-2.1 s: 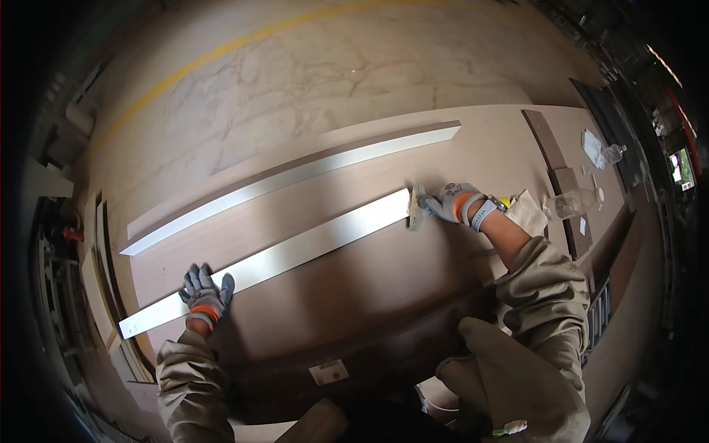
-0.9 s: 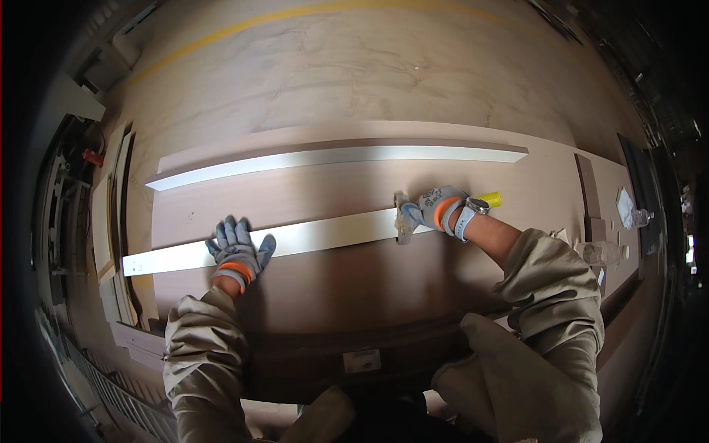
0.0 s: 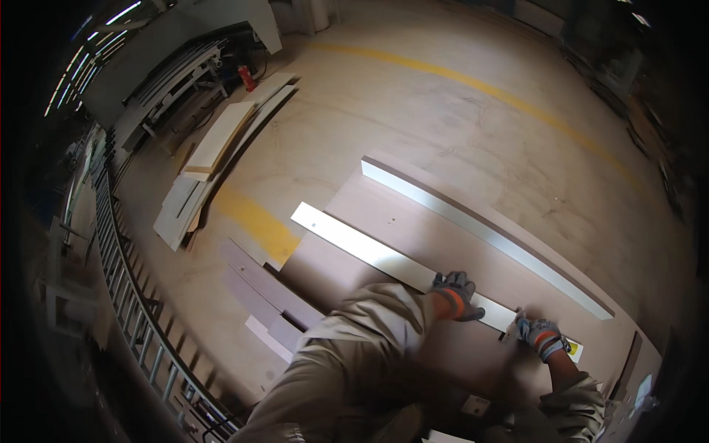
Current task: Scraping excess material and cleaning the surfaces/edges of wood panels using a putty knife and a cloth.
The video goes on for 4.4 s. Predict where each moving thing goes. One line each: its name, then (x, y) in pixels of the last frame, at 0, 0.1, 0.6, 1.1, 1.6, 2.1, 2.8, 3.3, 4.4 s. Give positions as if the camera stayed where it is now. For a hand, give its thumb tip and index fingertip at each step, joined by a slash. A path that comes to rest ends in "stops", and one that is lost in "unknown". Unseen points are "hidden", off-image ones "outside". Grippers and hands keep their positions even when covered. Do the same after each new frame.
putty knife with yellow handle: (525, 329) (521, 329) (419, 274) (357, 242) (335, 233) (331, 209) (509, 363) (531, 423) (565, 360)
long white-faced wood strip: (421, 277) (421, 277) (431, 286) (421, 275) (386, 259) (377, 259) (425, 291) (464, 283) (471, 309)
left hand: (478, 302)/(464, 276) (457, 272)/(439, 253) (289, 206)/(281, 208) (300, 207)/(300, 216) (302, 200)/(299, 225) (293, 203)/(286, 206) (370, 284)/(384, 259) (395, 269)/(402, 246) (433, 293)/(434, 280)
right hand: (521, 323)/(525, 318) (519, 322)/(525, 322) (410, 261)/(427, 273) (345, 227)/(364, 237) (327, 223)/(346, 231) (326, 196)/(342, 215) (525, 344)/(500, 357) (552, 414)/(524, 414) (571, 356)/(565, 366)

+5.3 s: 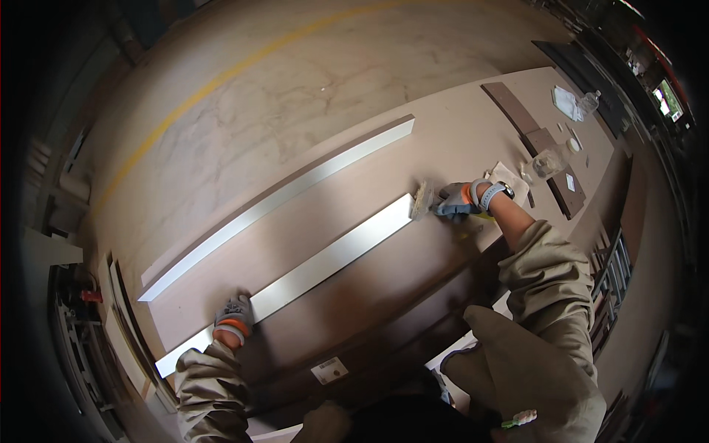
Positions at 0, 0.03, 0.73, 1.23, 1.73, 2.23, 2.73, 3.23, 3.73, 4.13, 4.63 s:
putty knife with yellow handle: (439, 206) (439, 206) (439, 201) (429, 201) (429, 200) (428, 200) (427, 199) (396, 214) (346, 244) (359, 244) (315, 271)
long white-faced wood strip: (288, 286) (288, 284) (287, 282) (289, 284) (289, 284) (290, 284) (292, 282) (290, 284) (278, 285) (280, 295) (254, 310)
left hand: (246, 317)/(243, 301) (244, 315)/(241, 300) (243, 301)/(237, 295) (240, 301)/(236, 297) (241, 299)/(238, 295) (241, 298)/(237, 296) (242, 299)/(238, 297) (243, 297)/(240, 294) (246, 295)/(241, 289) (267, 303)/(262, 290) (205, 326)/(189, 320)
right hand: (433, 202)/(447, 212) (433, 206)/(447, 215) (431, 194)/(450, 196) (420, 199)/(435, 196) (419, 199)/(437, 197) (419, 200)/(435, 197) (419, 200)/(435, 197) (387, 215)/(402, 211) (339, 247)/(355, 236) (346, 247)/(365, 237) (302, 271)/(325, 259)

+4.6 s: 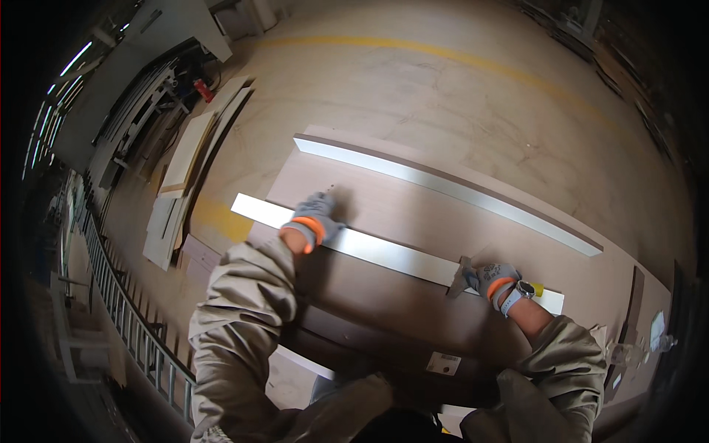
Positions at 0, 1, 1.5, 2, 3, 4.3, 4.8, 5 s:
putty knife with yellow handle: (473, 280) (468, 274) (426, 263) (398, 244) (360, 241) (314, 205) (485, 295) (501, 360)
long white-faced wood strip: (397, 257) (396, 259) (401, 257) (375, 247) (380, 248) (369, 247) (386, 250) (406, 255)
left hand: (341, 223)/(327, 202) (266, 215)/(262, 211) (288, 205)/(275, 207) (277, 198)/(271, 213) (278, 211)/(274, 208) (258, 186)/(257, 193) (322, 236)/(329, 210) (342, 257)/(357, 220)
right hand: (469, 272)/(484, 279) (463, 270)/(473, 276) (415, 255)/(433, 264) (386, 240)/(410, 246) (350, 234)/(370, 240) (303, 193)/(318, 212) (476, 273)/(477, 285) (503, 342)/(496, 351)

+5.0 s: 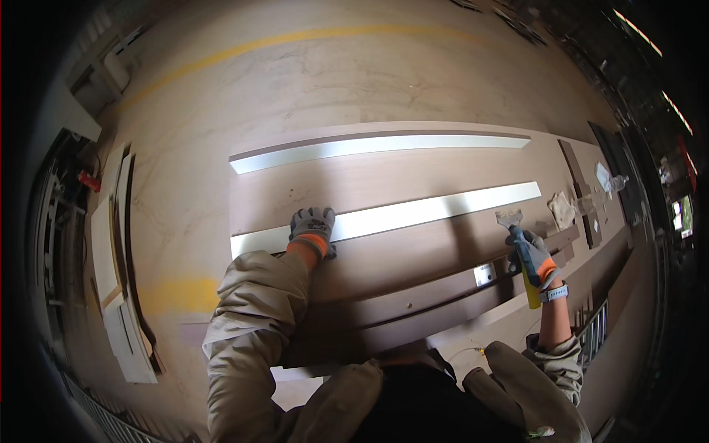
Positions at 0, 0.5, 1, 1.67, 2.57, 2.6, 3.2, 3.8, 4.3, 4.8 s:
putty knife with yellow handle: (520, 246) (537, 282) (552, 271) (539, 206) (514, 206) (513, 206) (523, 208) (519, 203) (510, 202) (458, 207)
long white-faced wood strip: (388, 217) (419, 208) (407, 196) (360, 217) (362, 233) (362, 233) (356, 235) stops
left hand: (331, 252)/(324, 212) (321, 252)/(316, 232) (374, 226)/(369, 201) (343, 242)/(330, 203) (396, 232)/(359, 202) stops
right hand: (514, 231)/(509, 243) (541, 271)/(528, 284) (555, 260)/(544, 271) (539, 210)/(535, 211) (514, 213)/(516, 214) (515, 214)/(517, 215) (519, 204)/(515, 209) (517, 201)/(522, 203) (508, 200)/(514, 202) (452, 205)/(458, 204)

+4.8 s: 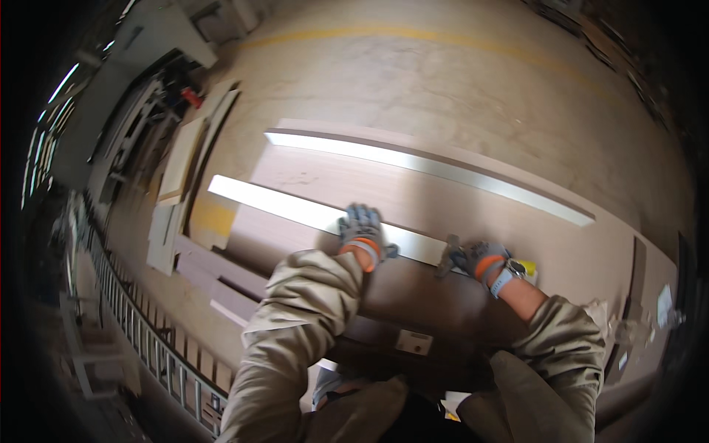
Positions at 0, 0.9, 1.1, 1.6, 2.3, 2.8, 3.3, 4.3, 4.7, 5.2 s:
putty knife with yellow handle: (463, 260) (322, 214) (292, 204) (257, 186) (230, 181) (392, 214) outside (471, 398) stops
long white-faced wood strip: (374, 234) (347, 215) (339, 209) (327, 211) (311, 206) (351, 217) (379, 226) (403, 299) (407, 306) (405, 317)
left hand: (395, 248)/(371, 207) (329, 278)/(325, 248) (321, 264)/(319, 237) (305, 243)/(306, 222) (305, 243)/(308, 222) (292, 217)/(292, 202) (301, 233)/(311, 204) (277, 311)/(285, 285) (278, 309)/(289, 281) (293, 331)/(300, 282)
right hand: (454, 254)/(469, 257) (308, 209)/(331, 207) (280, 196)/(301, 194) (245, 181)/(266, 180) (221, 174)/(238, 174) (380, 175)/(390, 213) outside/(464, 438) (486, 382)/(479, 384) stops

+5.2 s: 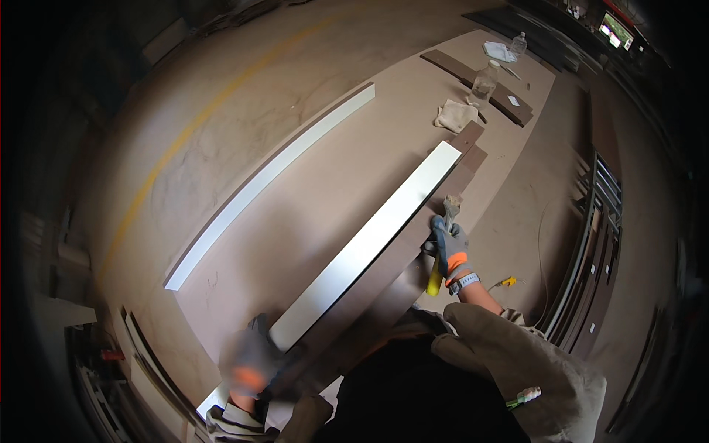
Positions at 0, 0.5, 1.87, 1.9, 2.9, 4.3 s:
putty knife with yellow handle: (445, 239) (459, 230) (487, 180) (486, 176) (363, 136) (365, 119)
long white-faced wood strip: (347, 266) (342, 276) (378, 235) stops
long white-faced wood strip: (258, 178) (258, 178) (279, 194) (280, 197) (268, 236) (282, 238)
left hand: (300, 351)/(268, 324) (321, 354)/(283, 310) (254, 222)/(246, 217) (255, 226)/(247, 221) (299, 201)/(272, 192) (305, 211)/(279, 197)
right hand: (436, 218)/(437, 228) (455, 201)/(454, 210) (479, 163)/(480, 170) (477, 158)/(478, 165) (356, 138)/(364, 137) (356, 117)/(374, 117)

